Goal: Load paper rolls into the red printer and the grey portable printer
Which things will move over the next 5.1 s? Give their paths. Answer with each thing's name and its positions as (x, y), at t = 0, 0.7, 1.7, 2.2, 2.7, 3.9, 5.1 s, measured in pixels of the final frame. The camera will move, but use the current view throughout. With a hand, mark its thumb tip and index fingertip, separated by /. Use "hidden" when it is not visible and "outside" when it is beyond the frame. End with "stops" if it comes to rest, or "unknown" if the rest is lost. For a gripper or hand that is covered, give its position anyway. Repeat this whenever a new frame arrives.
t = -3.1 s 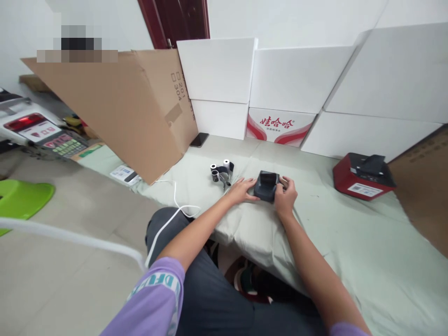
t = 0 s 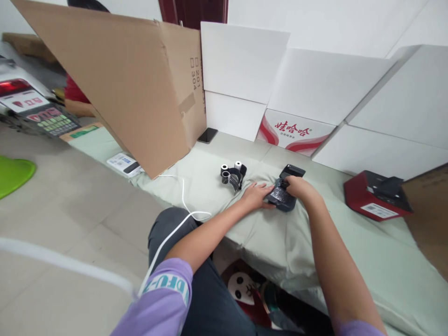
black paper roll with long tail: (283, 185) (289, 180) (247, 160) stops
black paper roll: (224, 169) (224, 169) (224, 169) (224, 167) (273, 150) (291, 185) hidden
right hand: (289, 189)/(283, 185) (288, 175)/(291, 184) (246, 162)/(247, 156) (221, 166)/(224, 164) (279, 150)/(277, 149) (299, 181)/(304, 173) (291, 185)/(291, 180)

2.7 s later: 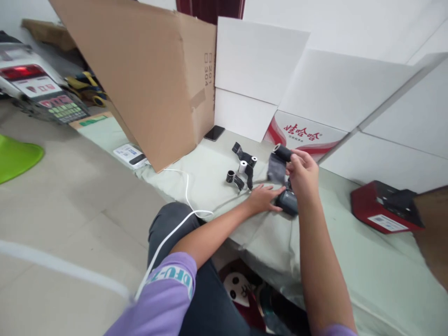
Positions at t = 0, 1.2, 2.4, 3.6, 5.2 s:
grey portable printer: hidden (295, 197) (292, 200) (312, 206) (395, 257)
black paper roll: (283, 153) (297, 190) hidden hidden hidden
right hand: (290, 154)/(287, 153) (306, 187)/(312, 179) (298, 190)/(297, 185) (303, 208)/(349, 205) (389, 223)/(396, 219)

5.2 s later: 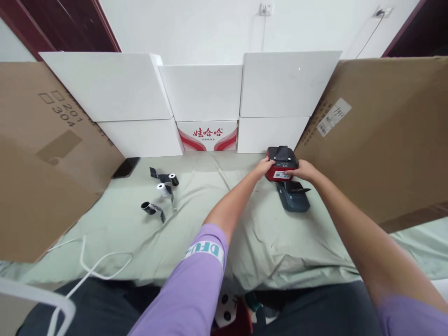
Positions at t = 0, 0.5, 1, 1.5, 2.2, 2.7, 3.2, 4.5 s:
red printer: (281, 164) (232, 176) (211, 193) (207, 189) stops
black paper roll with white end: hidden hidden hidden hidden (208, 176) (209, 182) hidden (145, 190)
left hand: (276, 161)/(276, 157) (222, 177)/(222, 163) unknown
right hand: (285, 173)/(287, 168) (240, 188)/(241, 176) (219, 206)/(222, 193) (212, 206)/(223, 185) stops

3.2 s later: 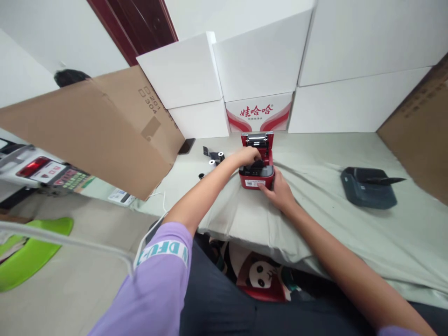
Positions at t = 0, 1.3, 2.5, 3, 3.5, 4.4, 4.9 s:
white paper roll: (212, 164) (212, 164) (211, 164) (212, 159) (253, 158) (255, 164) (253, 162)
right hand: (259, 184)/(270, 166) (257, 184)/(269, 166) (257, 184)/(269, 166) (257, 184)/(268, 166) (257, 184)/(268, 166) (275, 156)/(276, 151) (275, 142)/(266, 147)

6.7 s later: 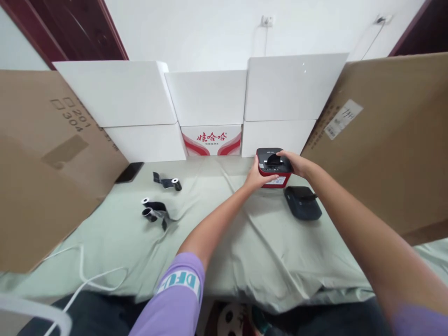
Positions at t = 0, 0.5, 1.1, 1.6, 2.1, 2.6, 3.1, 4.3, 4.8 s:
grey portable printer: (302, 203) (302, 203) (280, 205) (207, 206) (210, 204) stops
right hand: (275, 155)/(273, 157) (300, 153)/(292, 159) (299, 186)/(284, 187) unknown

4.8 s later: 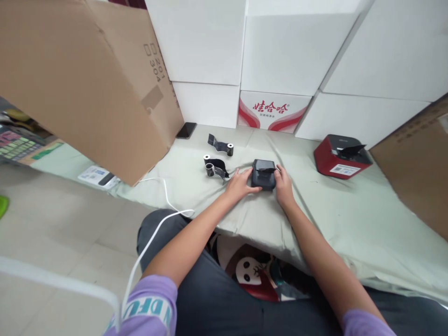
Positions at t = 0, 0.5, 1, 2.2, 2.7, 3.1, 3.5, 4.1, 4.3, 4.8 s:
grey portable printer: (264, 175) (266, 173) (267, 172) (265, 173) (267, 166) (266, 165) (266, 173) stops
black paper roll with long tail: (230, 149) (230, 149) (230, 149) (230, 149) (231, 147) (232, 145) (254, 141) (276, 159) (269, 162) (268, 163)
black paper roll: hidden (266, 169) hidden (238, 132) (222, 152) stops
left hand: (261, 189)/(254, 167) (261, 189)/(257, 168) (262, 189)/(257, 169) (264, 190)/(257, 169) (260, 189)/(256, 178) (262, 188)/(259, 174) (264, 190)/(258, 168) (262, 190)/(258, 173) (256, 189)/(258, 169) (256, 187)/(257, 169)

